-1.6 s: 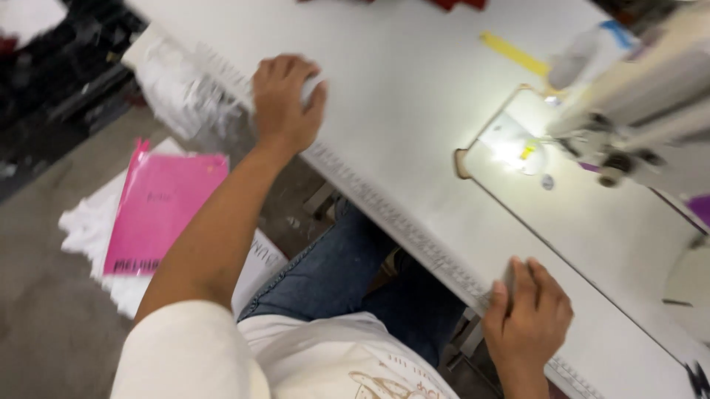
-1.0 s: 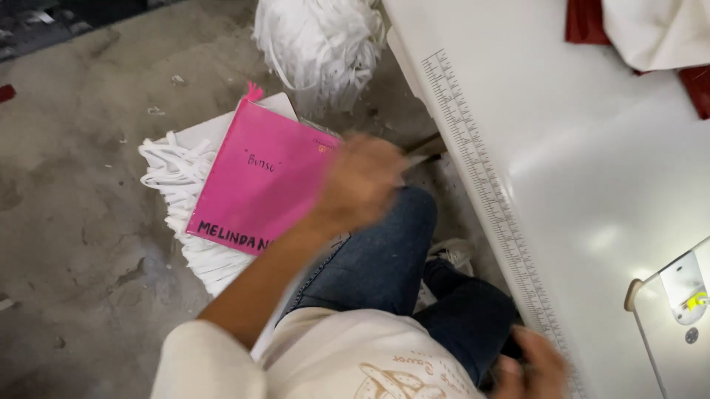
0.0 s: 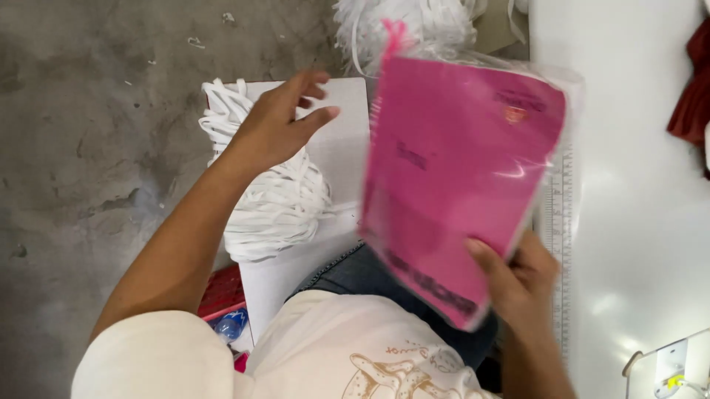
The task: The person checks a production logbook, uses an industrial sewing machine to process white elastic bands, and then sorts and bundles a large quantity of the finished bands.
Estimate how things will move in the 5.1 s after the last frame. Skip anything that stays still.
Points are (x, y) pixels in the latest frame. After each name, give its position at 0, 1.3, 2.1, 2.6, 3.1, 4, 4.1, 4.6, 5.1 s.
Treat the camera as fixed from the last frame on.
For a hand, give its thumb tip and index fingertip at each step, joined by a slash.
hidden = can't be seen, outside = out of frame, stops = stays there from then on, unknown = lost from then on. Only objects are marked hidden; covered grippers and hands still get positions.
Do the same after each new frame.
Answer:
pink plastic-covered logbook: (458, 183) (409, 176) stops
bundle of white elastic bands: (272, 191) hidden outside outside outside outside outside outside outside
right hand: (469, 248)/(474, 248) outside/(668, 301) outside outside outside (700, 388)/outside (707, 389)/outside (702, 364)/(704, 372) (689, 362)/(696, 370)

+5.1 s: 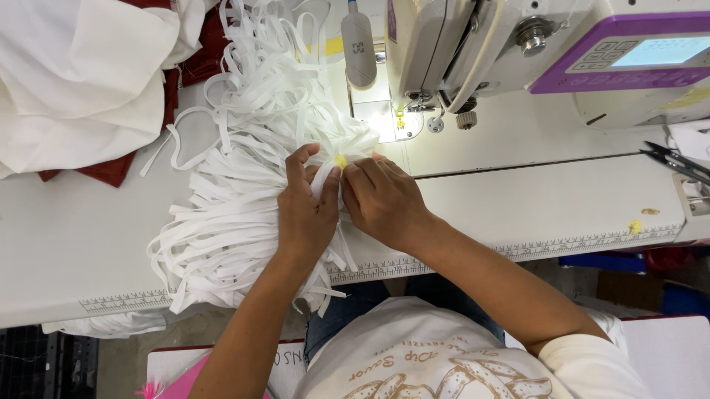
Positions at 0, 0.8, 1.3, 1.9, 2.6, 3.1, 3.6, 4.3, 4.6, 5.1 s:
bundle of white elastic bands: (266, 168) (259, 160) (250, 160) (253, 145) (264, 158) (272, 172) (270, 173) (266, 169) (235, 172) (223, 122)
small yellow tape label: (341, 161) (356, 168) (346, 156) (348, 154) (324, 154) (320, 163) (327, 160) (340, 169) (376, 176) (429, 251)
left hand: (334, 170)/(315, 148) (341, 193)/(338, 154) (340, 176)/(328, 134) (341, 189)/(326, 151) (327, 171)/(320, 144) (313, 176)/(320, 154) (326, 191)/(307, 150) (317, 203)/(312, 164) (146, 147)/(180, 84) (416, 240)/(421, 231)
right hand: (337, 180)/(344, 176) (367, 173)/(368, 178) (351, 180)/(351, 174) (354, 175)/(362, 173) (355, 184)/(349, 149) (337, 195)/(330, 193) (329, 182)/(334, 173) (357, 165)/(353, 173) (401, 168)/(395, 175) (475, 269)/(468, 264)

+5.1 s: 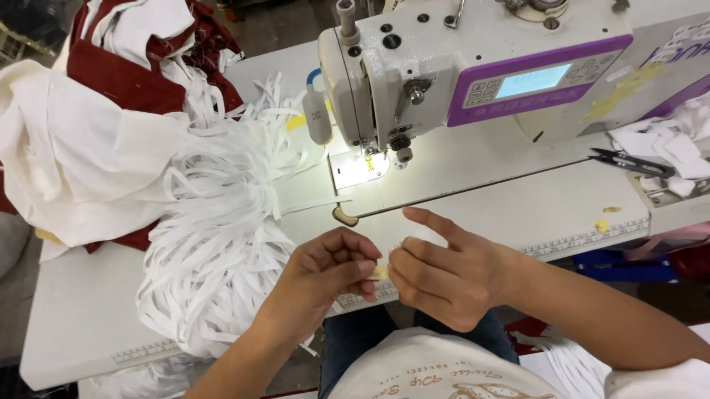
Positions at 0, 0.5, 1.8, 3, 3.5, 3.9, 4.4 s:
small yellow tape label: (380, 272) (427, 250) (603, 127) (586, 113) stops
left hand: (370, 264)/(375, 256) (403, 250)/(408, 245) (408, 232)/(411, 226) stops
right hand: (398, 276)/(401, 275) (478, 235)/(463, 226) (628, 127)/(626, 129) (598, 112)/(602, 112) (603, 117)/(618, 113) (537, 155)/(580, 116) (587, 142)/(599, 121)

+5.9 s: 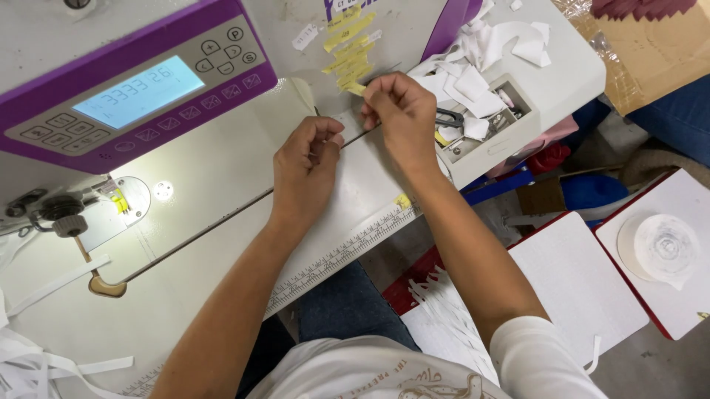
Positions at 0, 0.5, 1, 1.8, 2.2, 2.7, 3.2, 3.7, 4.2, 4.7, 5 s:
small yellow tape label: (355, 88) (339, 233) (300, 292) (312, 282) (305, 267) (355, 256) (337, 263) (358, 201) (357, 85) (357, 83) (348, 84)
left hand: (334, 140)/(342, 133) (332, 233)/(338, 219) (292, 293)/(249, 285) (299, 283)/(261, 263) (312, 263)/(292, 239) (345, 248)/(334, 232) (318, 257)/(300, 248) (352, 227)/(345, 212) (325, 132)/(359, 102) (315, 126)/(347, 92) (286, 124)/(335, 96)
right hand: (368, 93)/(365, 101) (379, 243)/(379, 233) (321, 293)/(326, 288) (335, 270)/(331, 282) (340, 276)/(323, 271) (374, 265)/(368, 252) (421, 264)/(420, 257) (389, 199)/(380, 204) (374, 82)/(371, 90) (376, 80)/(374, 89) (384, 88)/(387, 93)

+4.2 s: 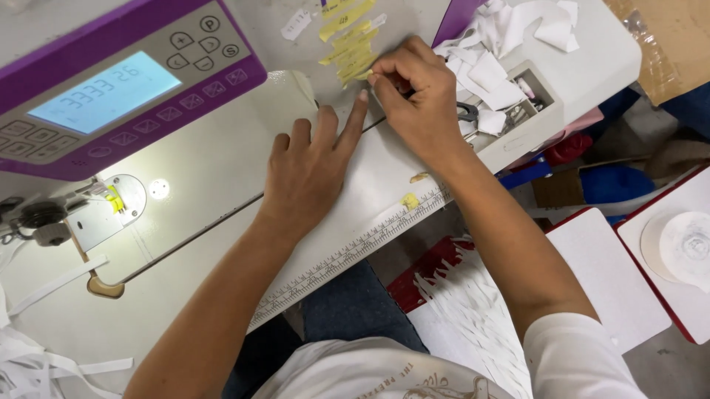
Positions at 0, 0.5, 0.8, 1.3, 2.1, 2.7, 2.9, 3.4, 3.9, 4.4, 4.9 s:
bundle of white elastic bands: (22, 360) (22, 360) (22, 360) (22, 360) (22, 360) (22, 360) (22, 360) (22, 360) (22, 360) outside outside
left hand: (323, 130)/(360, 96) (312, 123)/(346, 85) (280, 121)/(332, 90) (271, 124)/(340, 90) (237, 262)/(218, 234) (238, 265)/(220, 237) (239, 263)/(221, 235) (239, 262)/(220, 236) (234, 268)/(220, 242) (4, 384)/outside outside
right hand: (378, 73)/(373, 82) (379, 70)/(376, 81) (389, 80)/(391, 86) (353, 147)/(370, 77) (350, 136)/(355, 85) (361, 102)/(358, 15) (382, 98)/(369, 10) (383, 111)/(384, 46) (349, 141)/(352, 83) (294, 253)/(267, 233) (70, 389)/(22, 394)

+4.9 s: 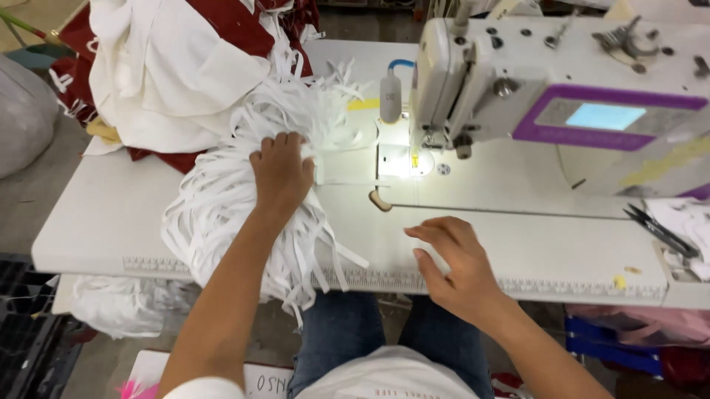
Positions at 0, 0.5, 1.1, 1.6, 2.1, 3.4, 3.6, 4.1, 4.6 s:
bundle of white elastic bands: (261, 188) (265, 167) (365, 160) (394, 171) (393, 175) (319, 157) (309, 159) stops
left hand: (308, 164)/(299, 146) (334, 185)/(320, 183) (330, 182)/(334, 175) (328, 180)/(331, 181) unknown
right hand: (417, 246)/(407, 230) (336, 172)/(337, 172) (349, 181)/(345, 189) (349, 182)/(345, 184) (342, 179)/(335, 174) (348, 184)/(352, 188) (349, 192)/(354, 192) stops

